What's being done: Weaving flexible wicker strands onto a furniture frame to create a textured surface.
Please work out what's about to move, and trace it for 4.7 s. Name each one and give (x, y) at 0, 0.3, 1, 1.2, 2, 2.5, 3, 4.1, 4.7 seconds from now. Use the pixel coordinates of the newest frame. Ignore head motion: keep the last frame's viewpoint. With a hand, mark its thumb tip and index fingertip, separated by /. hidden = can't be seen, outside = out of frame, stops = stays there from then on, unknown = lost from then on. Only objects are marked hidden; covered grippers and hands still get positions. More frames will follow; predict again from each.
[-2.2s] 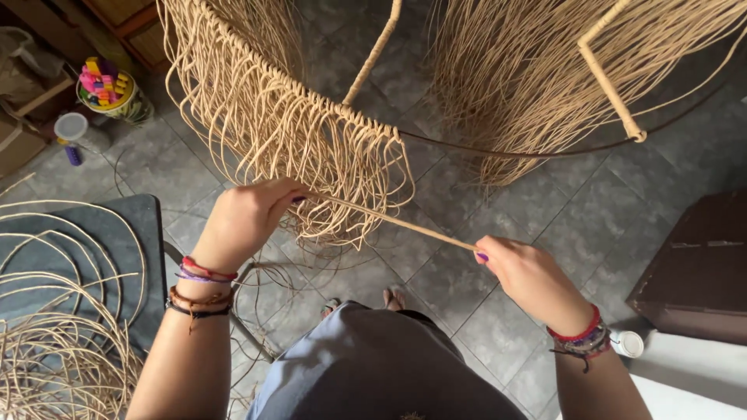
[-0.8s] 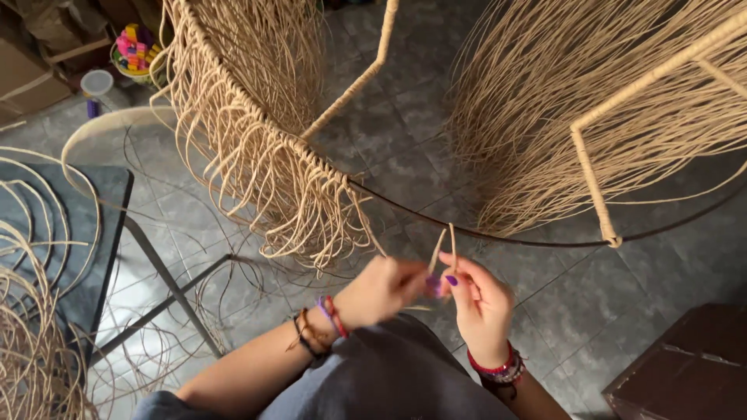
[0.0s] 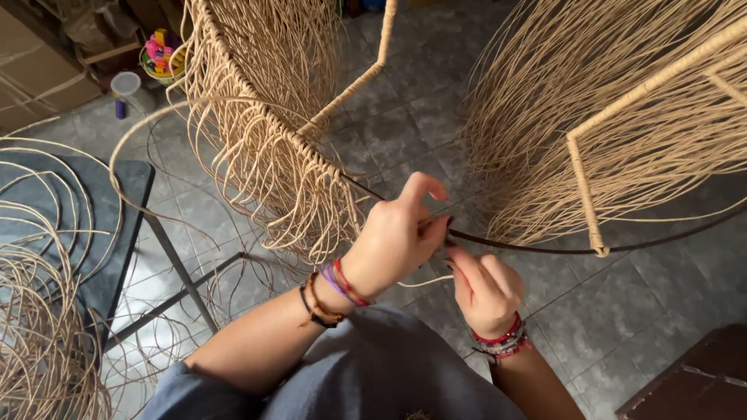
long tan wicker strand: (432, 278) (426, 257) (447, 229) (449, 230) (403, 189) (400, 228) (405, 225) (380, 213) (335, 155)
left hand: (441, 224)/(439, 198) (396, 270)/(414, 251) (416, 230)/(433, 218) (373, 200)/(378, 196) (377, 221)/(394, 212) (313, 201)/(323, 189) (379, 231)/(390, 196) (378, 127)/(371, 168) (342, 150)/(354, 199)
right hand: (454, 259)/(451, 250) (442, 257)/(438, 260) (449, 256)/(443, 258) (447, 252)/(443, 251) (416, 262)/(411, 258) (416, 261)/(410, 255) (402, 251)/(393, 249) (383, 247)/(373, 280) (368, 259)/(367, 279)

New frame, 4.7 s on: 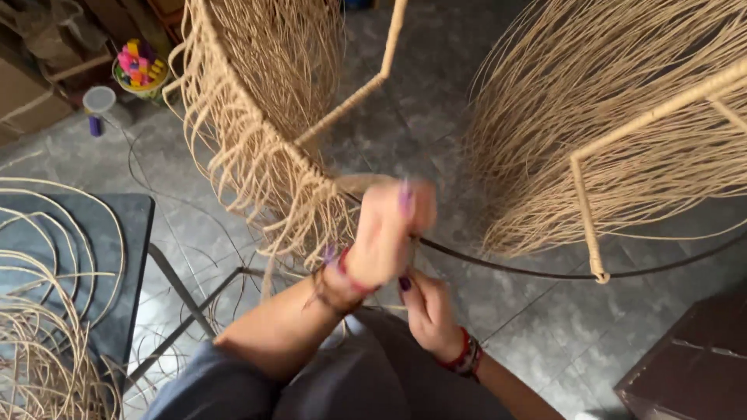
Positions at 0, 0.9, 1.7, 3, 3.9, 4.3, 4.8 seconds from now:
long tan wicker strand: (373, 182) (323, 208) (382, 239) hidden hidden hidden hidden
left hand: (410, 193)/(413, 235) (273, 217)/(294, 244) (359, 248)/(386, 209) outside outside outside outside
right hand: (406, 279)/(405, 298) (425, 235)/(432, 234) (448, 236)/(446, 212) outside outside outside outside

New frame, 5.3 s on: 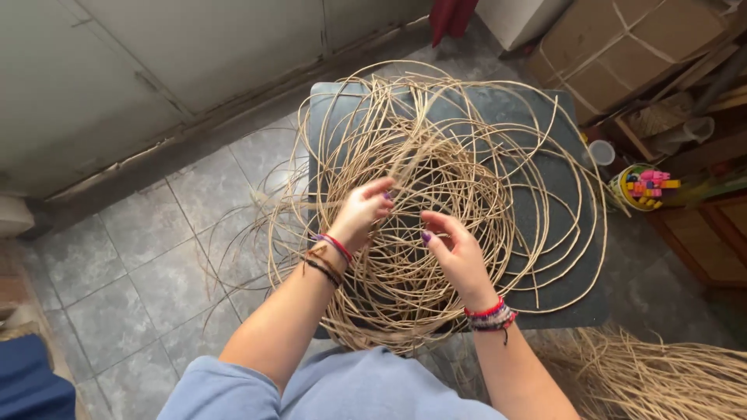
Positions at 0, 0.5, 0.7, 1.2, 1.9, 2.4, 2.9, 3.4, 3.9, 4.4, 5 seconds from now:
long tan wicker strand: (403, 161) (411, 206) (458, 175) (455, 256) (530, 332) (495, 270) (573, 339) (529, 287) (577, 336) (600, 369) outside
left hand: (384, 201)/(391, 179) (403, 238)/(408, 231) (419, 243)/(453, 246) (426, 146)/(435, 156) (484, 222)/(508, 240) (536, 301)/(561, 283) outside (587, 359)/(587, 377) (657, 415)/outside (655, 415)/outside outside
right hand: (423, 234)/(420, 212) (458, 188)/(440, 195) (467, 198)/(451, 207) (486, 300)/(475, 314) (549, 380)/(536, 388) (552, 405)/(531, 408) (571, 374)/(562, 338) (544, 403)/(546, 373) outside outside outside

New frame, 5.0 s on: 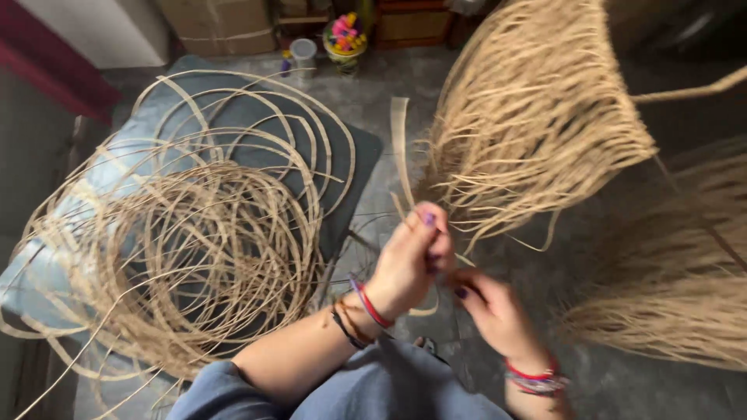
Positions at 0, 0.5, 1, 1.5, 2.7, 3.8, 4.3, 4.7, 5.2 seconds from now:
long tan wicker strand: (411, 204) (544, 264) (572, 342) (629, 304) (635, 296) (643, 299) (635, 294) (640, 286) (653, 268)
left hand: (432, 217)/(439, 231) (494, 218)/(512, 232) (566, 233)/(593, 224) (625, 229)/(627, 249) (643, 307)/(639, 273) (644, 310)/(636, 282) (618, 289)/(624, 275) (626, 269)/(627, 270) (650, 262)/(664, 256)
right hand: (461, 288)/(447, 281) (552, 314)/(536, 314) (594, 341)/(577, 344) (626, 326)/(603, 323) (637, 317)/(626, 313) (645, 319)/(635, 319) (652, 316)/(640, 316) (654, 312)/(644, 309) (682, 295)/(671, 278)

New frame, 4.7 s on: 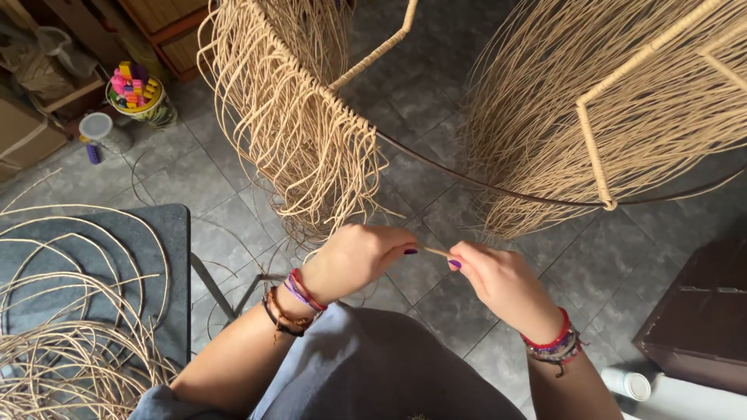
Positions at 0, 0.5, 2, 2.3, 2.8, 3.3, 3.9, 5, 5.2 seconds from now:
long tan wicker strand: (434, 251) (429, 234) (459, 234) (468, 226) (455, 204) (473, 218) (467, 211) (448, 201) (456, 211)
left hand: (407, 249)/(414, 244) (413, 238)/(427, 221) (478, 197)/(476, 204) (472, 176)/(474, 147) (413, 204)/(402, 215) (479, 189)/(475, 167) (441, 198)/(449, 186) (310, 161)/(314, 151) (444, 200)/(450, 193)
right hand: (460, 265)/(454, 265) (468, 240)/(452, 230) (472, 227)/(479, 234) (486, 214)/(484, 204) (459, 216)/(456, 211) (458, 216)/(454, 216) (465, 231)/(461, 227) (448, 229)/(448, 224) (448, 229)/(443, 221)

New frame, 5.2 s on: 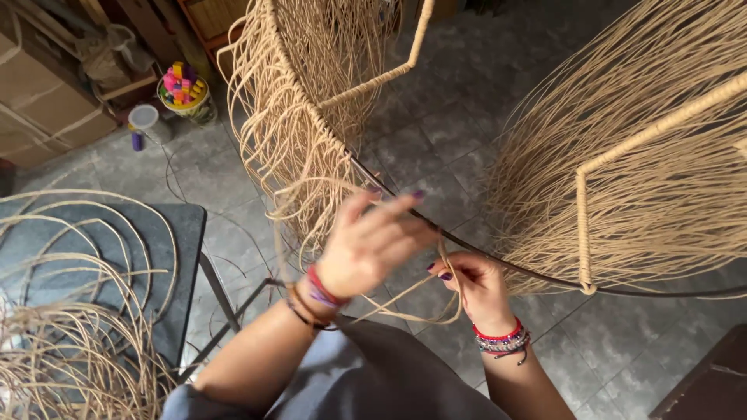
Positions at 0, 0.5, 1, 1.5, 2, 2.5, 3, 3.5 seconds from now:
long tan wicker strand: (444, 257) (427, 231) (372, 275) (411, 230) (398, 216) (404, 226) (351, 216) (293, 161)
left hand: (426, 247)/(433, 240) (357, 216)/(363, 214) (407, 271)/(438, 244) (428, 200)/(429, 202) (409, 146)/(410, 160) (362, 178)/(385, 171) (324, 229)/(327, 256) (263, 167)/(297, 195)
right hand: (437, 271)/(434, 263) (437, 265)/(431, 258) (426, 260)/(428, 281) (421, 267)/(423, 263) (404, 259)/(394, 247) (410, 261)/(397, 257) (388, 229)/(390, 204) (392, 221)/(399, 220)

